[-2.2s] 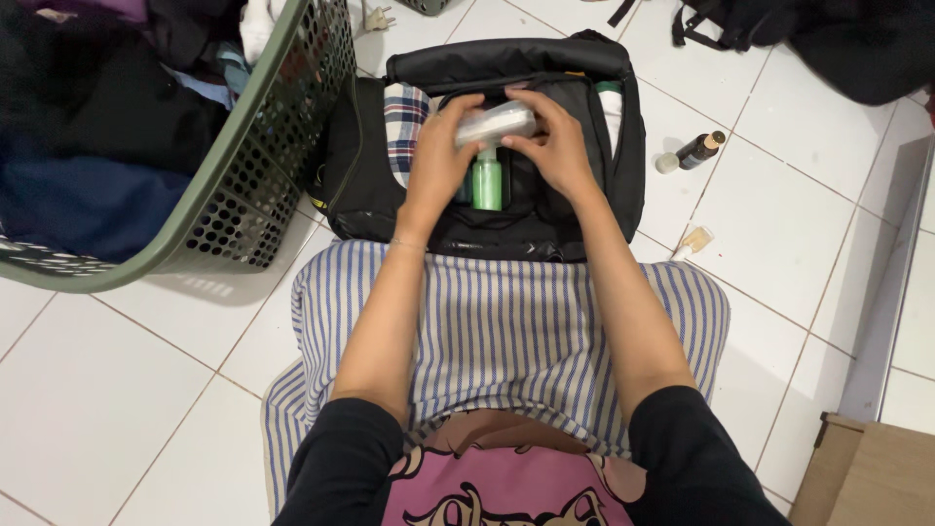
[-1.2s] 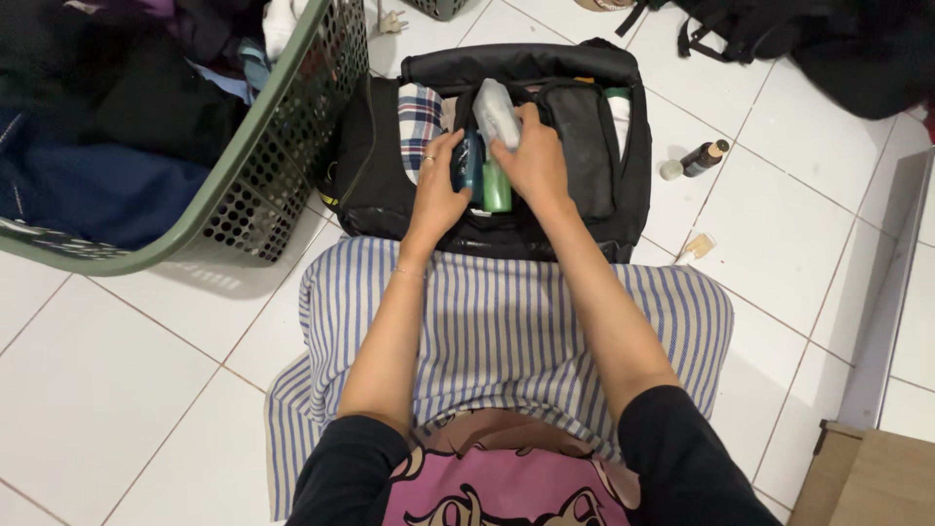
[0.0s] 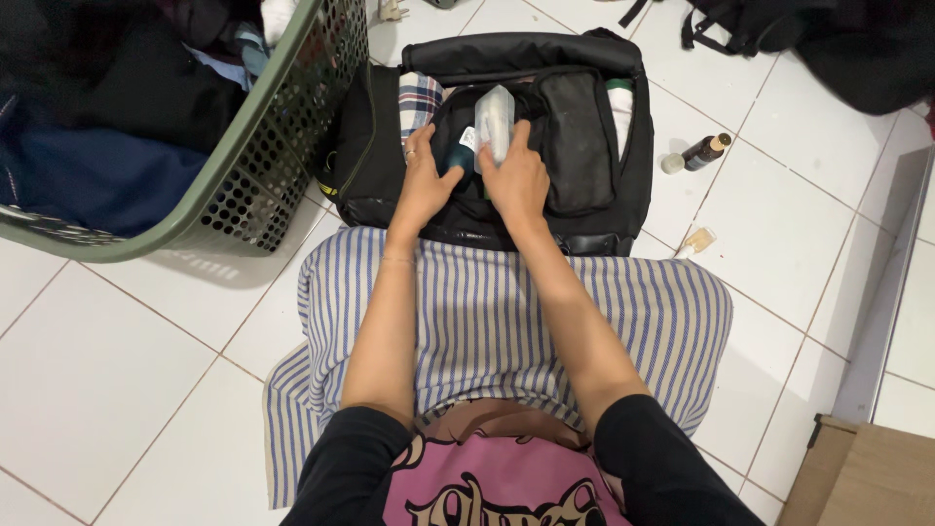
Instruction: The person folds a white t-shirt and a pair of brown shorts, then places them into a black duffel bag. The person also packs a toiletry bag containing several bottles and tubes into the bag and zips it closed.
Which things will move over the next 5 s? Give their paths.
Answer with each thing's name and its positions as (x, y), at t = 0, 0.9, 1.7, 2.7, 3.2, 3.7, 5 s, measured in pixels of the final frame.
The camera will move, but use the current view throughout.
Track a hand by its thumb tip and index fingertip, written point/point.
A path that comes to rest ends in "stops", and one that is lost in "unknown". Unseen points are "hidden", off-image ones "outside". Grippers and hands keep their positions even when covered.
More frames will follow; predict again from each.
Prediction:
clear plastic case: (495, 123) (490, 132) (483, 137) (488, 123) stops
small clear bottle with white cap: (697, 241) (697, 241) (697, 241) (697, 241) (697, 241) (697, 241) (711, 217)
left hand: (457, 169)/(430, 124) (476, 157)/(443, 138) (489, 166)/(438, 133) (481, 172)/(452, 131) (526, 156)/(507, 113) (699, 222)/(713, 207) (667, 224)/(672, 194)
right hand: (484, 146)/(515, 131) (480, 156)/(506, 151) (508, 187)/(531, 152) (501, 172)/(528, 132) (552, 175)/(559, 147) (714, 227)/(725, 205) (699, 221)/(715, 196)

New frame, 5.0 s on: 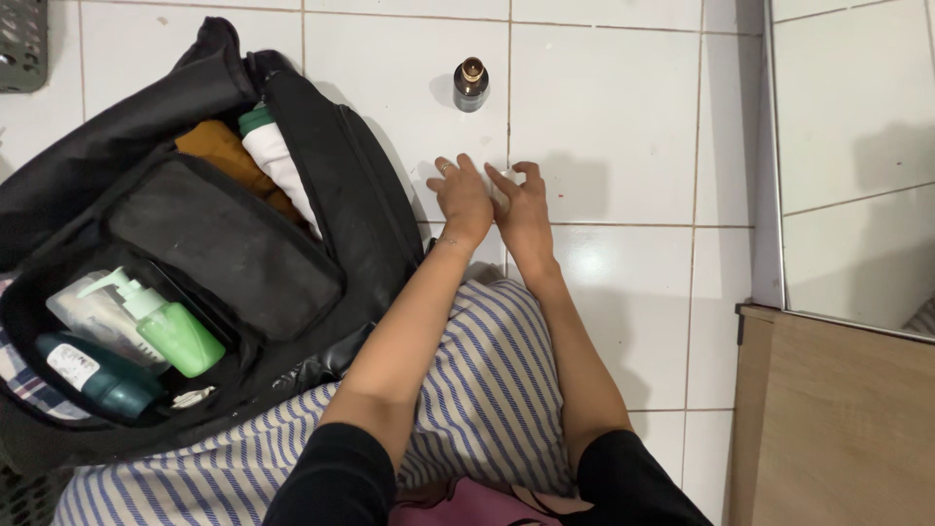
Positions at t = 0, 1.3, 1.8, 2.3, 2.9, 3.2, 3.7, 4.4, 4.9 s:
small round jar: hidden (72, 432) (61, 432) (66, 417) (171, 405) (171, 424) (169, 430) (168, 439) (168, 439)
small clear bottle with white cap: (501, 187) (170, 381) (133, 347) (122, 359) (126, 372) stops
dark bottle with gold cap: (470, 85) (470, 85) (470, 85) (470, 85) (470, 85) (470, 85) (470, 85) (460, 107) (470, 112)
left hand: (478, 201)/(461, 167) (119, 418)/(48, 412) (95, 419)/(42, 414) (98, 402)/(46, 394) (152, 420)/(94, 432) (169, 416)/(122, 417) (124, 441)/(68, 446) (436, 136)/(438, 84) (461, 127)/(451, 92)
right hand: (489, 202)/(486, 165) (155, 393)/(95, 358) (123, 365)/(64, 332) (115, 360)/(59, 344) (186, 400)/(162, 377) (192, 418)/(161, 402) (198, 376)/(177, 364) (458, 142)/(473, 76) (466, 113)/(465, 72)

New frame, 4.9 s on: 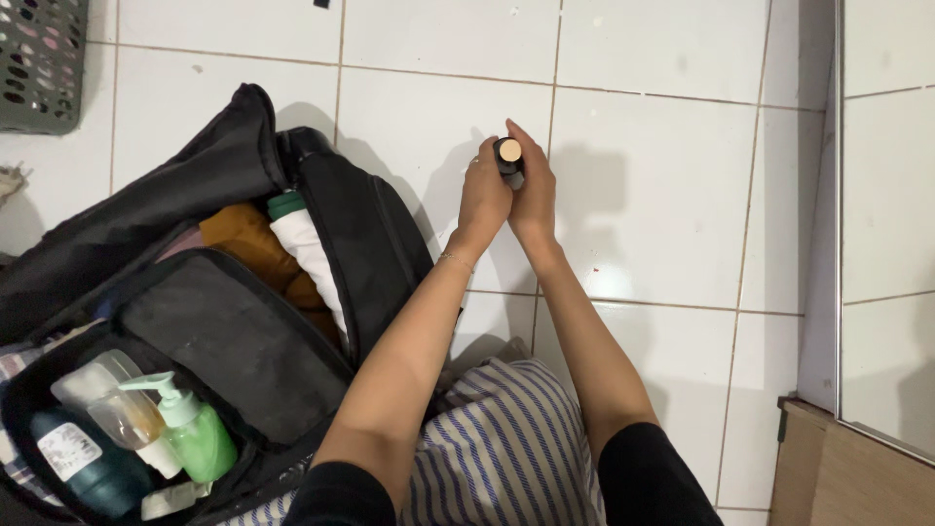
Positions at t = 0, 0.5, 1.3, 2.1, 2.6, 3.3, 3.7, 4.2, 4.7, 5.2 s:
dark bottle with gold cap: (508, 159) (488, 202) outside (139, 382) (107, 384) (86, 414) (86, 414) hidden hidden hidden
black toiletry bag: (190, 380) (190, 380) (190, 380) (192, 411) (228, 375) (222, 390) (231, 359) (169, 419) (195, 371) (193, 394)
left hand: (499, 175)/(491, 139) (474, 226)/(465, 179) outside/(165, 523) (61, 392)/(69, 371) (78, 348)/(83, 327) (72, 373)/(80, 352) (111, 412)/(66, 393) (132, 416)/(120, 386) (164, 396)/(150, 385) (174, 404)/(175, 408)
right hand: (507, 165)/(510, 125) (480, 221)/(483, 162) outside (150, 377)/(154, 340) (143, 380)/(152, 348) (191, 355)/(192, 320) (317, 355)/(345, 312) (153, 518)/(117, 475) outside/(149, 489) (204, 469)/(233, 380)

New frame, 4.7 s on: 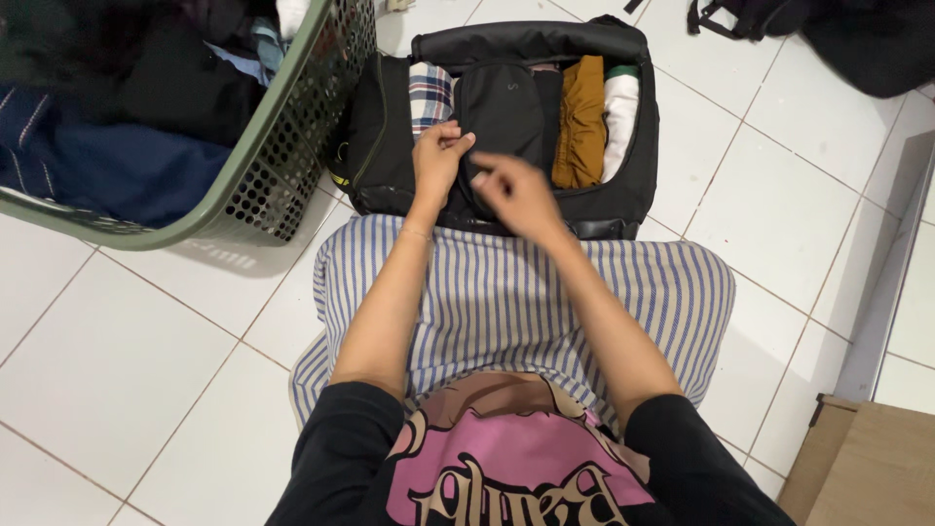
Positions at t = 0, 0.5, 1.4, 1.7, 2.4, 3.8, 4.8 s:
black toiletry bag: (501, 129) (497, 139) (518, 147) (517, 144) (514, 136) (517, 135) (504, 130)
left hand: (471, 134)/(459, 126) (469, 144)/(457, 151) (492, 111)/(474, 67) (487, 87)/(475, 66) (488, 90)/(474, 63) (455, 110)/(453, 109) (444, 102)/(444, 103)
right hand: (481, 184)/(481, 160) (499, 175)/(528, 142) (516, 68)/(529, 77) (515, 67)/(520, 62) (507, 42)/(507, 29) (519, 70)/(527, 63) (481, 164)/(491, 137)

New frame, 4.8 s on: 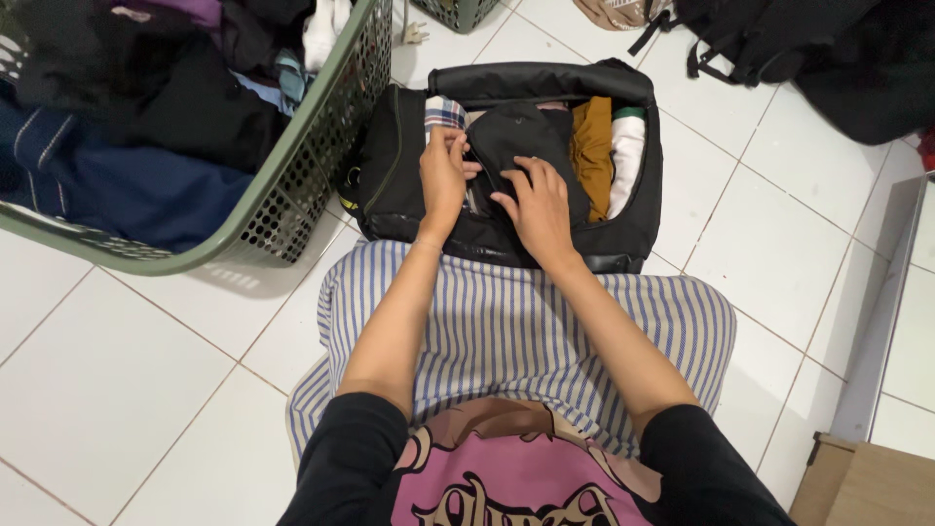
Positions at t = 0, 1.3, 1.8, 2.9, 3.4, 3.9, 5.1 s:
black toiletry bag: (519, 164) (523, 161) (519, 160) (517, 178) (501, 180) (506, 182) (502, 192)
left hand: (462, 135)/(462, 135) (477, 122)/(471, 124) (506, 192)/(489, 203) (515, 220)/(508, 233) (495, 209)/(491, 224) (536, 240)/(520, 249) (503, 223)/(484, 211)
right hand: (496, 195)/(507, 170) (484, 180)/(480, 175) (513, 222)/(508, 215) (522, 242)/(526, 242) (561, 261)/(565, 261) (561, 260)/(564, 262) (525, 192)/(542, 186)

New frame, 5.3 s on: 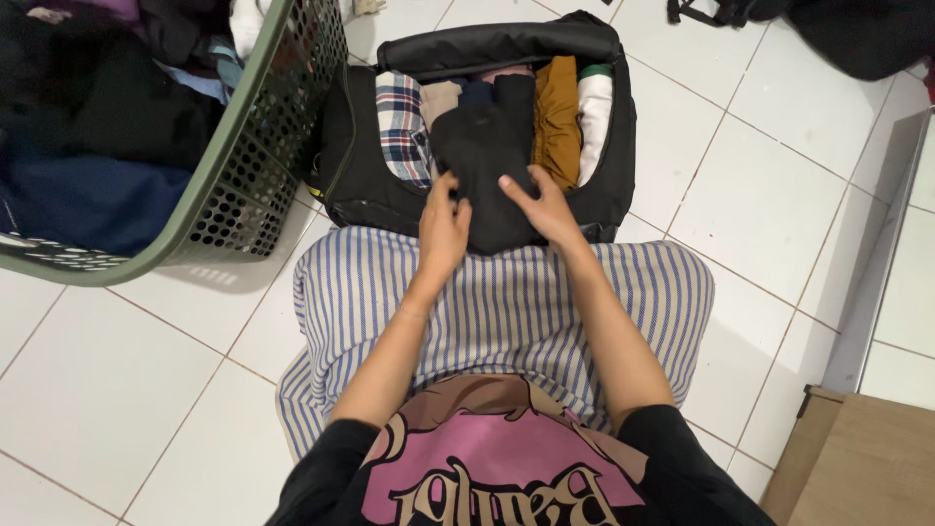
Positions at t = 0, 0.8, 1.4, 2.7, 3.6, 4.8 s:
black toiletry bag: (486, 175) (529, 132) (524, 117) (494, 154) (492, 165) hidden
left hand: (466, 200)/(455, 173) (504, 116)/(508, 83) (435, 96)/(436, 61) (482, 134)/(473, 94) (395, 15)/outside (539, 161)/(546, 120)
right hand: (502, 175)/(521, 167) (524, 112)/(528, 71) (486, 129)/(525, 59) (502, 129)/(505, 85) (598, 22)/outside (632, 161)/(607, 144)

